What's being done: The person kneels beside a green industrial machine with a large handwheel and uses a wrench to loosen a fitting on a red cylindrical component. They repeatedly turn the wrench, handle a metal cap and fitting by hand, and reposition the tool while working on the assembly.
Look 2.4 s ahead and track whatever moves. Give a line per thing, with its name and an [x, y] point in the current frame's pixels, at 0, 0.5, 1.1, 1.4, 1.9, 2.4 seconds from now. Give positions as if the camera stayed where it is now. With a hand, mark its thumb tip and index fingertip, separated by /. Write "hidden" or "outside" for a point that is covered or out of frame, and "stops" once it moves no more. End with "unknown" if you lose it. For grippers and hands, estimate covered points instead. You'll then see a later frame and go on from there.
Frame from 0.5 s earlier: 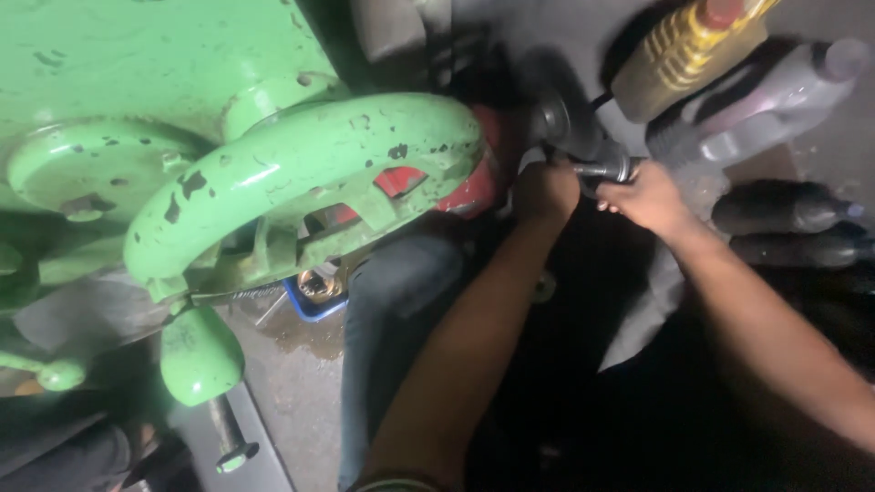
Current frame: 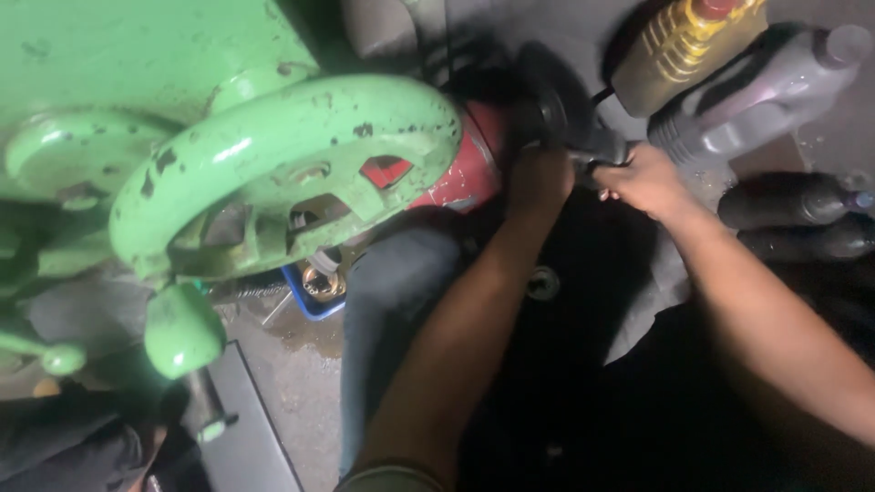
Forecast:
cylindrical metal cap fitting: [585, 159] [590, 155] [575, 226] stops
small metal wrench: [615, 159] [619, 160] [615, 202] [626, 207] [598, 173] [604, 219]
left hand: [560, 159]/[554, 161] [567, 162]/[556, 157] [564, 211]/[547, 201] [542, 254]/[529, 252] [541, 254]/[534, 252] [557, 216]/[552, 212]
right hand: [599, 176]/[603, 188] [599, 177]/[600, 184] [614, 214]/[609, 215] [624, 213]/[619, 213] [595, 194]/[598, 172] [599, 222]/[612, 221]

